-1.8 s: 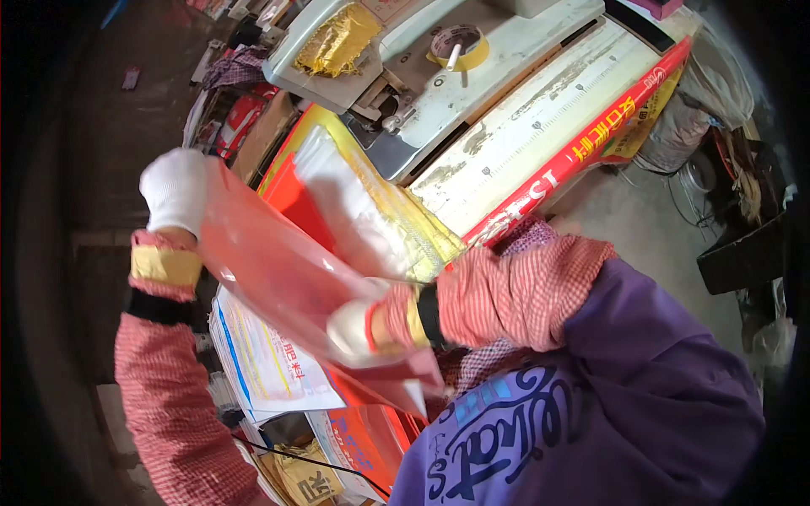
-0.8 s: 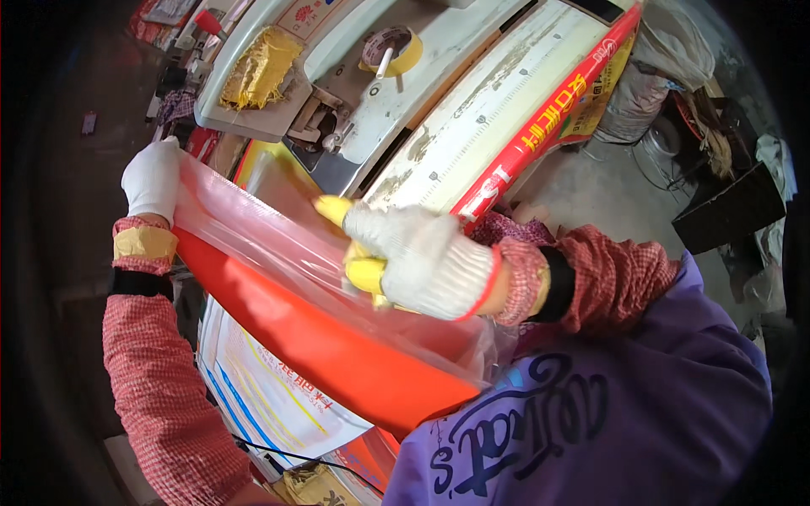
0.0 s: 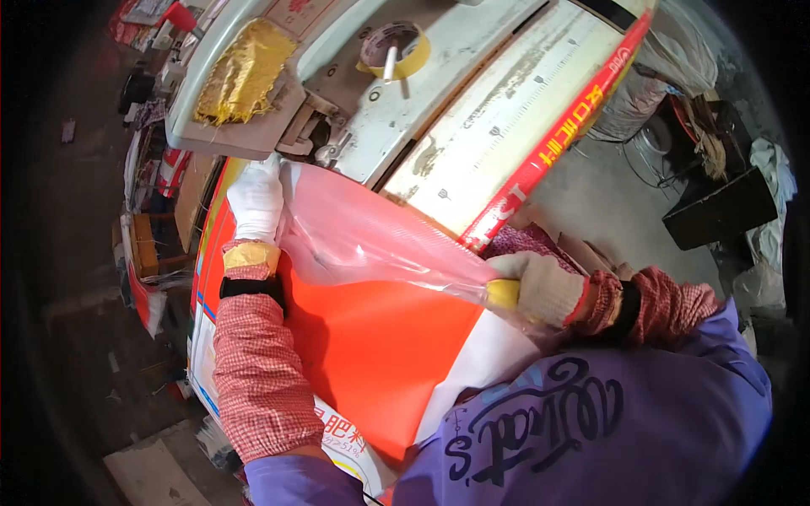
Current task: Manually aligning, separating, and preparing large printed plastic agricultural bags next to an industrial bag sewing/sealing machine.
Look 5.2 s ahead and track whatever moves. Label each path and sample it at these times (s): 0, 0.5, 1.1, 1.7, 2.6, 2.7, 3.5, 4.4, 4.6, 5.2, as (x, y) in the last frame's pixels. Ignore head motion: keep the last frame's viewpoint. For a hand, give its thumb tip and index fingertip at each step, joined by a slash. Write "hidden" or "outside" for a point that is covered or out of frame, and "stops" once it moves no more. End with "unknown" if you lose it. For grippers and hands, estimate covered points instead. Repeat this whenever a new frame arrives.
red and white printed fertilizer bag with clear liner: (373, 335) (368, 317) (320, 289) (241, 219) (249, 264) (247, 282) (283, 310) (247, 266) (243, 281) (260, 277)
left hand: (268, 172)/(270, 161) (279, 172)/(280, 160) (231, 143)/(230, 136) (381, 249)/(367, 226) (387, 390)/(369, 315) (358, 391)/(359, 326) (460, 440)/(453, 432) (328, 423)/(316, 412) (384, 430)/(366, 410) (440, 438)/(410, 440)
right hand: (483, 292)/(474, 286) (491, 285)/(476, 270) (400, 231)/(402, 221) (328, 198)/(327, 190) (355, 158)/(338, 179) (337, 166)/(338, 157) (367, 326)/(358, 300) (322, 237)/(331, 239) (311, 245)/(319, 243) (299, 255)/(296, 245)

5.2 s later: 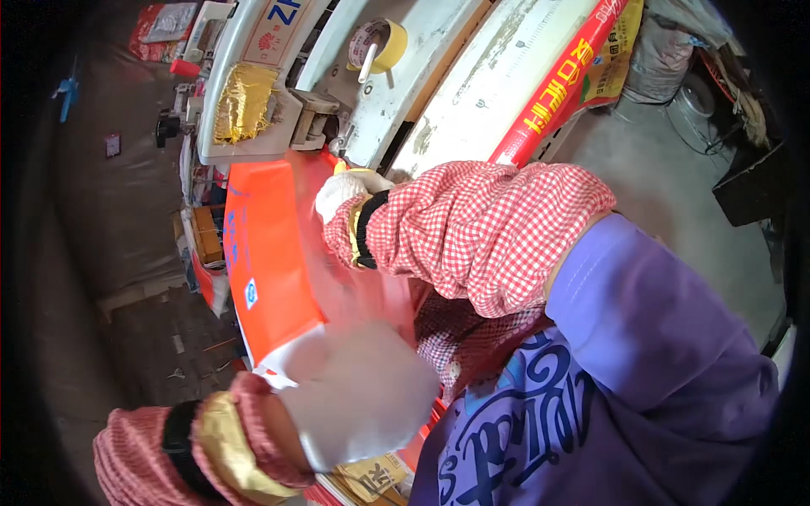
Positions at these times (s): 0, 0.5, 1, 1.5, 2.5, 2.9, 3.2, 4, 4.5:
red and white printed fertilizer bag with clear liner: (285, 253) (263, 249) (278, 252) (239, 245) (231, 312) (266, 308) (339, 316) (323, 420) (407, 446)
left hand: (413, 394)/(386, 391) (447, 345)/(425, 329) (396, 388)/(385, 379) (344, 197)/(342, 200) (304, 335)/(265, 318) (307, 349)/(300, 336) (323, 411)/(322, 404) (369, 469)/(363, 459) (496, 455)/(508, 455)
right hand: (330, 231)/(327, 223) (349, 248)/(332, 246) (368, 197)/(370, 191) (327, 184)/(317, 185) (266, 215)/(261, 202) (339, 239)/(340, 240) (357, 429)/(356, 422) (353, 289)/(343, 292) (408, 355)/(408, 343)

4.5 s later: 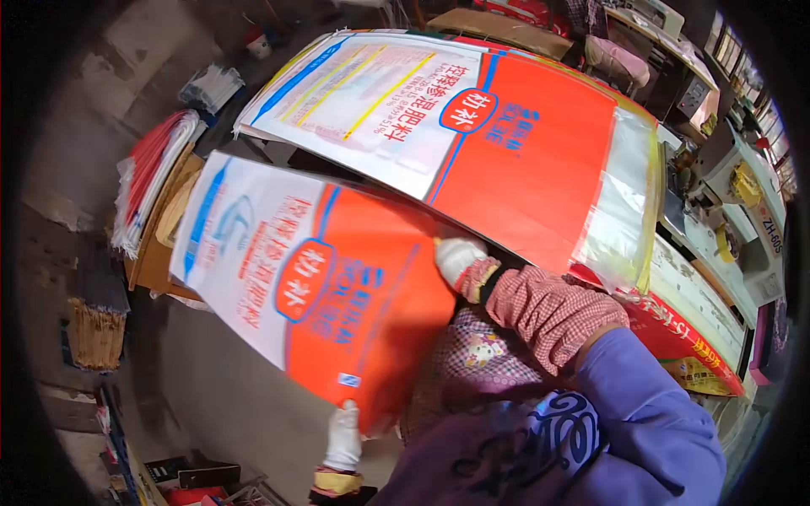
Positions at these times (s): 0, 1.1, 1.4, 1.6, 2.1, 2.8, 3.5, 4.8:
red and white printed fertilizer bag with clear liner: (316, 285) (423, 298) (452, 300) stops
red and white printed fertilizer bag with clear liner: (449, 133) (473, 117) (471, 117) (478, 125) (470, 125) (475, 152) (451, 143) (486, 122)
left hand: (352, 404)/(359, 418) (621, 207)/(622, 193) (589, 234)/(588, 227) (590, 240)/(592, 238) (584, 237)/(587, 226) (576, 88)/(571, 86) (528, 334)/(531, 335) (684, 27)/(675, 20)
right hand: (437, 247)/(446, 243) (487, 251)/(494, 237) (595, 283)/(593, 268) (636, 221)/(621, 244) (607, 217)/(606, 228) (641, 223)/(642, 201) (607, 107)/(595, 90) (521, 305)/(529, 297)

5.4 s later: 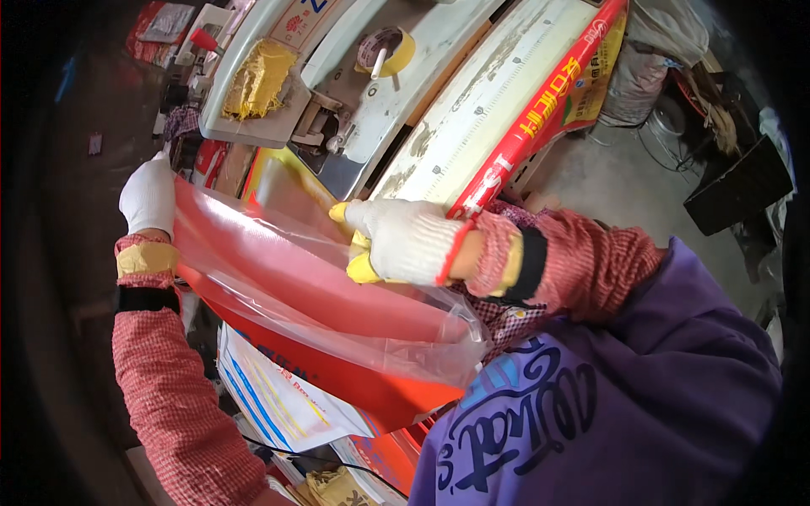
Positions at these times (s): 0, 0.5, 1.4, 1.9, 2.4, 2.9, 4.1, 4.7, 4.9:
red and white printed fertilizer bag with clear liner: (316, 323) (302, 331) (366, 301) (350, 259) (343, 263) (303, 218) (284, 273) (289, 290) (267, 254)
left hand: (163, 163)/(158, 172) (146, 181)/(144, 179) (295, 164)/(296, 156) (243, 156)/(241, 152) (321, 194)/(333, 170) (309, 269)/(316, 273) (405, 403)/(395, 390) (405, 420)/(393, 413) (435, 355)/(391, 333)
right hand: (355, 272)/(338, 220) (352, 317)/(361, 293) (484, 247)/(461, 232) (403, 225)/(402, 215) (345, 175)/(342, 168) (347, 176)/(347, 169) (354, 213)/(350, 203) (344, 224)/(343, 211) (338, 218)/(336, 204)

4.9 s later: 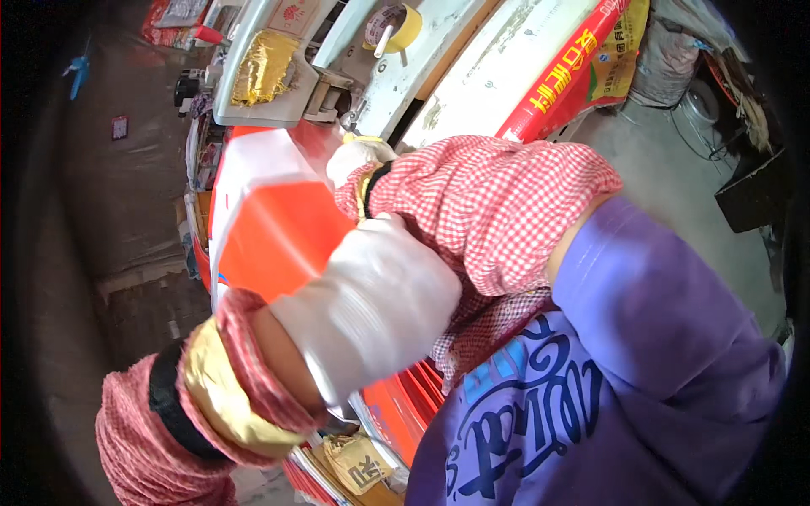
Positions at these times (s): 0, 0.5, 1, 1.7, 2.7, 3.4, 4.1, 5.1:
red and white printed fertilizer bag with clear liner: (278, 228) (273, 191) (285, 221) (290, 223) (216, 230) (240, 280) (278, 377) (380, 443)
left hand: (428, 329)/(387, 305) (308, 312)/(347, 256) (446, 310)/(434, 310) (446, 333)/(434, 331) (205, 324)/(204, 318) (288, 314)/(285, 303) (346, 417)/(352, 403) (480, 450)/(492, 440)
right hand: (352, 190)/(351, 177) (349, 187)/(344, 171) (352, 184)/(344, 165) (378, 197)/(379, 185) (325, 189)/(326, 183) (358, 163)/(346, 161) (304, 237)/(298, 222) (395, 345)/(402, 336)

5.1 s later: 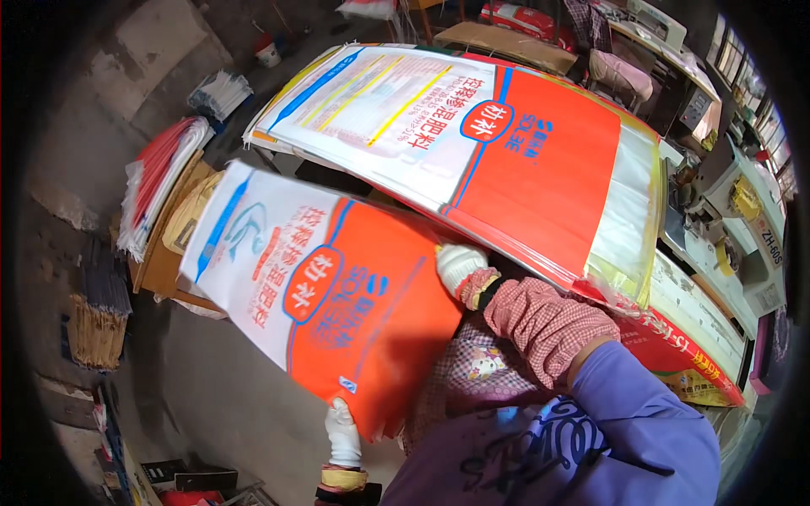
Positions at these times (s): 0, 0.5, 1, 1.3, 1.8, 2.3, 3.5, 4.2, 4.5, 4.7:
red and white printed fertilizer bag with clear liner: (323, 285) (339, 281) (397, 319) (411, 302) stops
red and white printed fertilizer bag with clear liner: (462, 139) (462, 139) (480, 135) (483, 138) (482, 147) (478, 141) (468, 190) (459, 136) (454, 106) (463, 128)
left hand: (338, 400)/(350, 402) (353, 373)/(334, 368) (604, 236)/(603, 218) (600, 235)/(594, 226) (553, 306)/(560, 306) (609, 223)/(602, 226) (669, 180)/(682, 169) (628, 58)/(623, 51) (654, 22)/(646, 14) (679, 28)/(683, 27)
right hand: (438, 254)/(448, 258) (469, 254)/(476, 244) (462, 280)/(462, 269) (544, 335)/(529, 318) (624, 232)/(614, 236) (590, 242)/(593, 241) (603, 144)/(602, 141) (538, 200)/(529, 196) (489, 239)/(486, 227) (508, 295)/(515, 285)

